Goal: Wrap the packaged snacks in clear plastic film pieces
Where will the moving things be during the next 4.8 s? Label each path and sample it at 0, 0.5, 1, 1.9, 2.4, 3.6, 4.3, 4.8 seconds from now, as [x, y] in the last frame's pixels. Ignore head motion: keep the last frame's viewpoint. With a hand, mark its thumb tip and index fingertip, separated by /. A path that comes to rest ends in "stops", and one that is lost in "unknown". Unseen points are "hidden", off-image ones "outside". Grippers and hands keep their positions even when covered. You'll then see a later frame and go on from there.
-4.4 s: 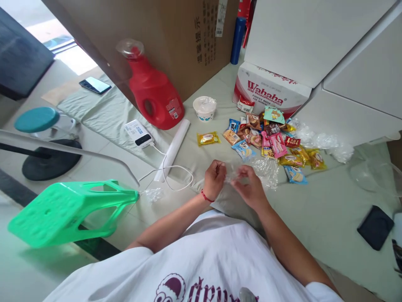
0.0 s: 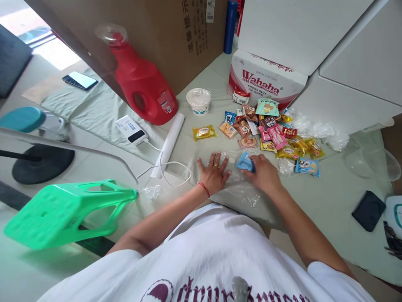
clear plastic film piece: [242, 180] [245, 180] [257, 173] [254, 162] [254, 163] [252, 167] [266, 172] [310, 167]
light blue snack packet: [246, 163] [242, 169] [242, 169] [242, 169] [242, 169] [237, 167] [253, 174] [301, 169]
left hand: [230, 171]/[228, 158] [216, 196]/[225, 181] [235, 152]/[233, 153] [237, 158]/[233, 149] [234, 154]/[229, 155] [236, 156]/[232, 156] [247, 168]/[244, 163] [251, 184]/[258, 166]
right hand: [244, 169]/[249, 159] [253, 201]/[250, 199] [270, 172]/[269, 176] [258, 152]/[262, 150] [254, 151]/[253, 153] [239, 178]/[233, 168] [257, 174]/[253, 174] [304, 174]/[310, 168]

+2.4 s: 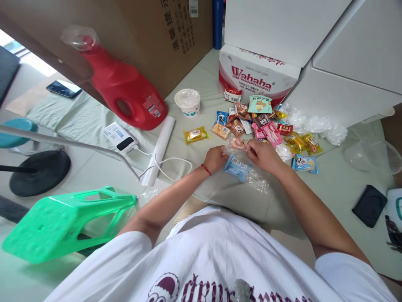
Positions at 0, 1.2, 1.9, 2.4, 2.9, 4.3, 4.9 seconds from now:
clear plastic film piece: [242, 169] [238, 171] [248, 176] [299, 169] [366, 146] stops
light blue snack packet: [237, 168] [230, 170] [245, 176] [295, 169] [364, 146] stops
left hand: [228, 156]/[222, 157] [229, 158]/[225, 158] [242, 170]/[239, 164] [245, 187]/[252, 168] [218, 187]/[217, 180] [239, 170]/[233, 175] [249, 179]/[240, 179]
right hand: [247, 152]/[247, 154] [234, 180]/[227, 171] [252, 175]/[248, 176] [300, 173]/[307, 167] [373, 134]/[365, 131] [259, 173]/[258, 174] [261, 174]/[261, 174]

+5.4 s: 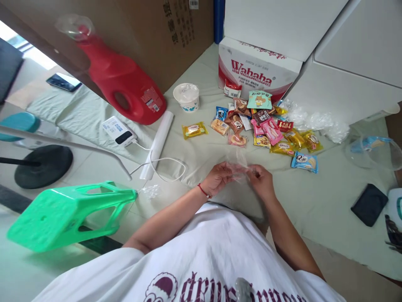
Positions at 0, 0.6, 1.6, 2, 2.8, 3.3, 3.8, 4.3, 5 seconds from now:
light blue snack packet: [305, 162] [305, 162] [305, 162] [305, 162] [305, 162] [303, 160] [271, 167] [240, 175] [238, 173]
clear plastic film piece: [239, 168] [240, 170] [248, 163] [254, 168] [245, 169] [256, 173] [249, 173] [242, 180] [245, 182]
left hand: [236, 170]/[233, 169] [230, 162]/[224, 165] [250, 163]/[245, 169] [232, 150]/[227, 159] [228, 148]/[220, 157] [233, 178]/[248, 172] [223, 192]/[228, 191] [218, 194]/[223, 187] [214, 185]/[235, 182]
right hand: [247, 169]/[249, 169] [247, 180]/[247, 174] [253, 165]/[251, 169] [285, 168]/[288, 172] [269, 190]/[262, 190] [304, 168]/[305, 157] unknown

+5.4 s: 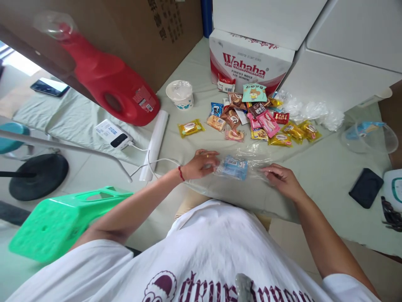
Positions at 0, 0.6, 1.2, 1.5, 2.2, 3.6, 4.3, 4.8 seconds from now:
light blue snack packet: [234, 169] [234, 169] [238, 167] [234, 165] [240, 165] [347, 132] [352, 138] [352, 138]
clear plastic film piece: [242, 166] [240, 162] [235, 167] [231, 167] [245, 165] [347, 133] [352, 139] [352, 139]
clear plastic film piece: hidden hidden hidden hidden hidden hidden [295, 106] [251, 156]
left hand: [216, 169]/[216, 170] [209, 158]/[213, 155] [219, 159]/[220, 159] [217, 161]/[211, 160] [241, 164]/[230, 149] [214, 173]/[213, 169] [214, 172]/[214, 174] [250, 161]/[245, 165]
right hand: [265, 173]/[259, 172] [259, 152]/[258, 146] [241, 161]/[236, 162] [240, 176]/[226, 172] [259, 165]/[257, 164] [358, 116]/[359, 110] [302, 104]/[302, 107] [268, 150]/[266, 155]

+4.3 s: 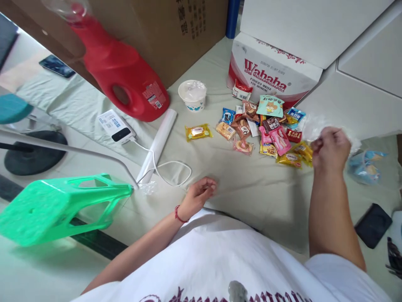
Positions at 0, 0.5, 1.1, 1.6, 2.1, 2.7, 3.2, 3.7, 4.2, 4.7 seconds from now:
clear plastic film piece: [314, 129] [259, 176] [253, 177] [251, 183] [259, 190] [257, 191] [255, 190] [236, 177] [250, 190] [255, 198]
left hand: [217, 186]/[217, 188] [258, 181]/[250, 184] [246, 170]/[239, 172] [247, 171]/[239, 174] [256, 187]/[247, 184] [224, 162]/[221, 164] [229, 166]/[225, 167] [215, 172]/[211, 168] [235, 159]/[229, 172] [233, 182]/[238, 180]
right hand: [323, 129]/[321, 132] [278, 173]/[275, 177] [261, 183]/[261, 185] [256, 191]/[261, 180] [269, 176]/[266, 183] [285, 192]/[284, 191] [296, 188]/[294, 188] [260, 175]/[257, 178] [283, 188]/[280, 191] [280, 200]/[279, 208]

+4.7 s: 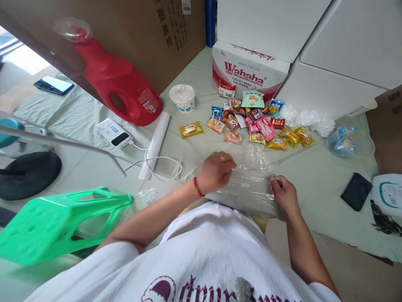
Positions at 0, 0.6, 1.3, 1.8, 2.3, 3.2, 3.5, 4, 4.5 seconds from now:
clear plastic film piece: [248, 178] [248, 174] [249, 166] [248, 170] [246, 176] [240, 184] [242, 184] [242, 183] [243, 180]
pink snack packets: [262, 128] [262, 128] [256, 123] [259, 130] [253, 144] [241, 171] [242, 174] [244, 175] [246, 171]
left hand: [226, 165]/[230, 163] [233, 159]/[235, 148] [229, 159]/[232, 148] [229, 159]/[230, 149] [228, 159]/[230, 150] [229, 160]/[230, 148] [229, 160]/[230, 149] [228, 160]/[230, 149] [221, 169]/[221, 156]
right hand: [270, 177]/[272, 186] [274, 165]/[275, 167] [260, 132]/[258, 116] [261, 132]/[262, 130] unknown

